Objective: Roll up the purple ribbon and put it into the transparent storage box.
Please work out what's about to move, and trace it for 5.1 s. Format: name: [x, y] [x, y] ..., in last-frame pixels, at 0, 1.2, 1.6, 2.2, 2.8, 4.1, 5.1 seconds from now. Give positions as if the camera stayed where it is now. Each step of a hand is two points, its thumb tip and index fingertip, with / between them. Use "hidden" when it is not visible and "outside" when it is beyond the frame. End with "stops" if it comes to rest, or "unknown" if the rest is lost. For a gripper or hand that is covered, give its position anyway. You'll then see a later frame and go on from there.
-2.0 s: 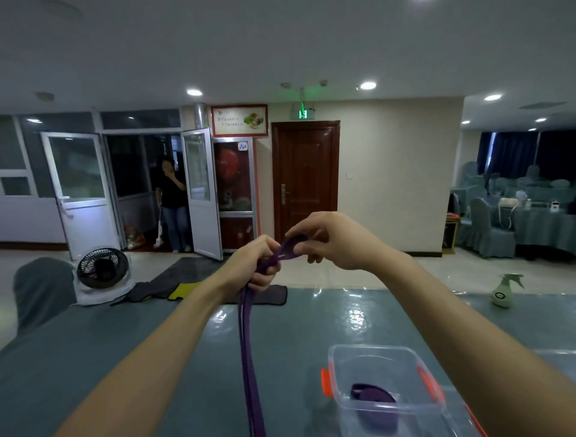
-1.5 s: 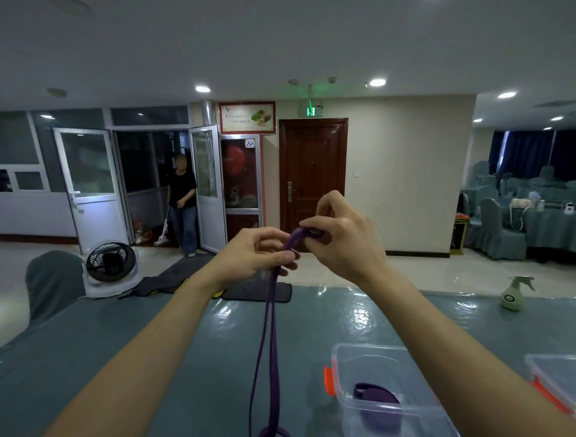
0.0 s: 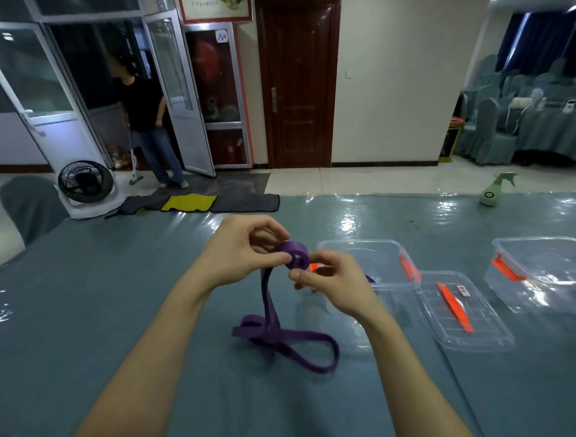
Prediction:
long purple ribbon loop: [273, 302] [286, 329] [289, 305] [277, 320] [273, 314] [280, 345] [279, 344]
left hand: [287, 259]/[286, 237] [292, 324]/[286, 295] [297, 299]/[289, 273] [279, 314]/[281, 295] [274, 305]/[268, 287] [287, 348]/[282, 327] [285, 338]/[286, 310]
right hand: [289, 272]/[295, 261] [293, 322]/[297, 308] [307, 285]/[305, 278] [289, 305]/[292, 296] [287, 308]/[284, 292] [285, 347]/[287, 330] [285, 340]/[290, 324]

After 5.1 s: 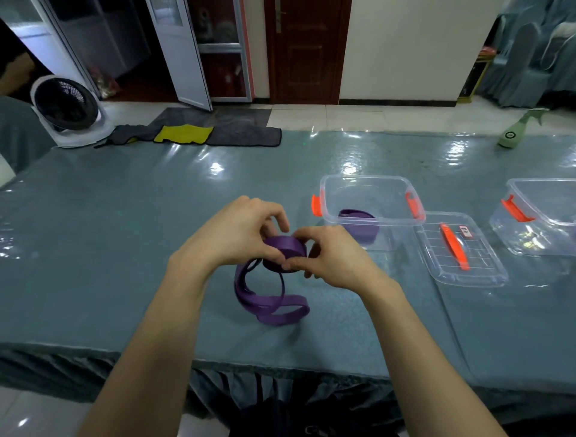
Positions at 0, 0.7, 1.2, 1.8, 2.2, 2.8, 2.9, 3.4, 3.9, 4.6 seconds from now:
long purple ribbon loop: [277, 268] [290, 151] [279, 174] [259, 186] [254, 191] [264, 217] [263, 218] [235, 210] [270, 262] [285, 274]
left hand: [284, 263]/[286, 235] [227, 167]/[228, 166] [227, 183]/[235, 186] [201, 193]/[209, 188] [207, 186]/[209, 209] [236, 250]/[255, 206] [222, 241]/[240, 216] [196, 204]/[187, 222] [223, 258]/[204, 258] [264, 264]/[253, 258]
right hand: [283, 264]/[289, 250] [325, 121]/[328, 103] [326, 143]/[329, 128] [317, 178]/[320, 171] [318, 191]/[325, 190] [310, 196]/[315, 191] [317, 198]/[323, 194] [309, 225]/[314, 223] [307, 282]/[313, 283] [314, 322]/[326, 322]

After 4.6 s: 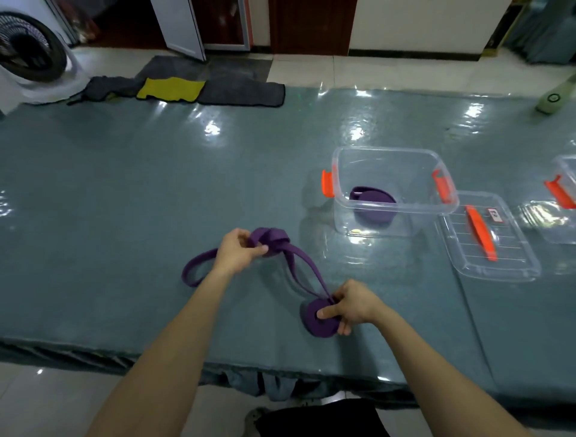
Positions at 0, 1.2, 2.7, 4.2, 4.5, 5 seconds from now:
long purple ribbon loop: [290, 263] [259, 199] [262, 143] [258, 158] [269, 153] [237, 196]
left hand: [266, 251]/[254, 243] [263, 98]/[231, 103] outside [169, 2]/[197, 30] outside [213, 43]/[211, 17]
right hand: [322, 318]/[335, 317] [308, 127]/[307, 137] [229, 20]/[247, 7] [346, 74]/[329, 76] [359, 38]/[351, 66] [265, 150]/[264, 133]

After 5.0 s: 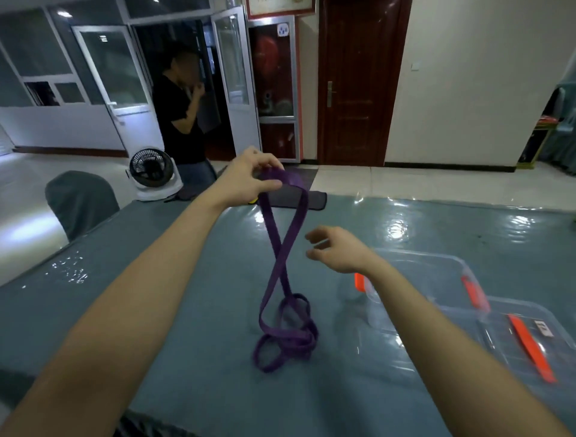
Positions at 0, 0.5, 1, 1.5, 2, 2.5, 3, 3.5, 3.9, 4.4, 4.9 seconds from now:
long purple ribbon loop: [283, 284] [282, 311] [285, 303] [264, 299] [263, 310] [261, 310] [277, 292] [280, 281] [271, 272] [320, 250] [289, 232]
left hand: [281, 187]/[282, 175] [218, 342]/[224, 330] [287, 326]/[287, 323] [186, 308]/[182, 309] [253, 361]/[255, 351] [271, 373]/[272, 367] [237, 289]/[241, 281] [221, 231]/[218, 232] [206, 231]/[200, 231] [317, 136]/[328, 145] [306, 110]/[313, 123]
right hand: [307, 251]/[307, 238] [332, 375]/[332, 375] [278, 360]/[292, 379] [333, 349]/[336, 350] [334, 381]/[339, 358] [309, 378]/[337, 355] [334, 314]/[345, 301] [353, 306]/[352, 295] [368, 240]/[354, 224] [330, 121]/[324, 102] [322, 150]/[320, 138]

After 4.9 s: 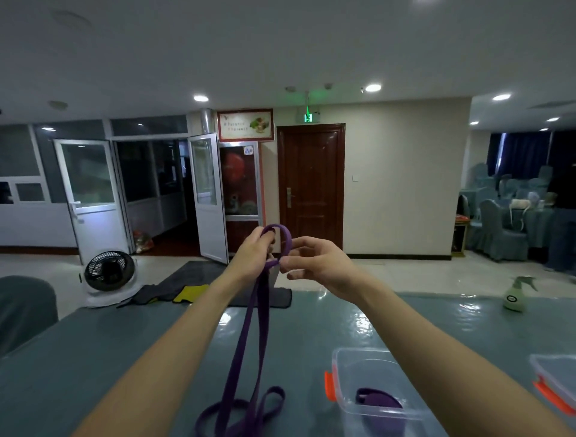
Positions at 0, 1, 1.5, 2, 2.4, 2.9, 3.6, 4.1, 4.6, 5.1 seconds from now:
long purple ribbon loop: [256, 338] [274, 321] [280, 356] [289, 366] [297, 364] [289, 379] [301, 369] [312, 417] [372, 416] [433, 428]
left hand: [270, 231]/[276, 241] [303, 230]/[304, 217] [297, 279]/[300, 271] [303, 289]/[308, 271] [308, 280]/[308, 263] [307, 300]/[312, 286] [327, 301]/[323, 276] [337, 362]/[337, 339] [415, 400]/[409, 366] outside/[446, 407]
right hand: [284, 265]/[282, 254] [311, 196]/[308, 198] [309, 268]/[307, 262] [315, 274]/[316, 267] [318, 276]/[315, 265] [316, 302]/[316, 294] [331, 294]/[330, 286] [338, 365]/[341, 347] [422, 396]/[421, 378] outside/[458, 424]

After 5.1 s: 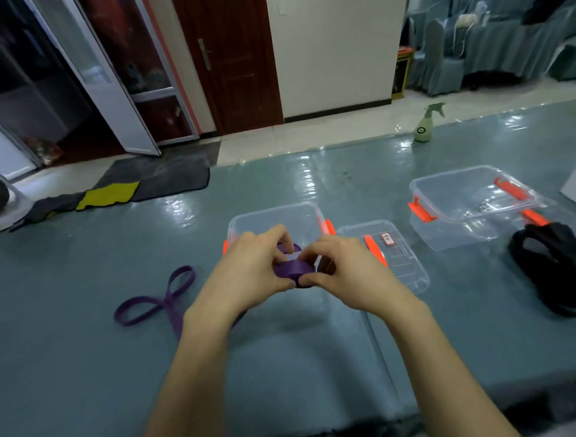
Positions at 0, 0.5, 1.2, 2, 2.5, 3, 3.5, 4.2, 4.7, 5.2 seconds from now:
long purple ribbon loop: [286, 270] [305, 246] [309, 241] [293, 257] [291, 251] [298, 253] [290, 254] [300, 230] [295, 248] [299, 231]
left hand: [294, 282]/[287, 254] [322, 243]/[315, 219] [315, 247]/[312, 222] [301, 257]/[301, 241] [303, 248]/[299, 231] [303, 262]/[303, 239] [299, 257]/[297, 241] [301, 237]/[298, 209] [303, 255]/[301, 231] [297, 237]/[298, 213]
right hand: [300, 280]/[300, 264] [334, 237]/[330, 224] [326, 232]/[326, 217] [307, 250]/[306, 240] [309, 255]/[306, 238] [307, 255]/[311, 243] [302, 257]/[300, 237] [314, 230]/[309, 218] [302, 255]/[308, 246] [314, 234]/[310, 219]

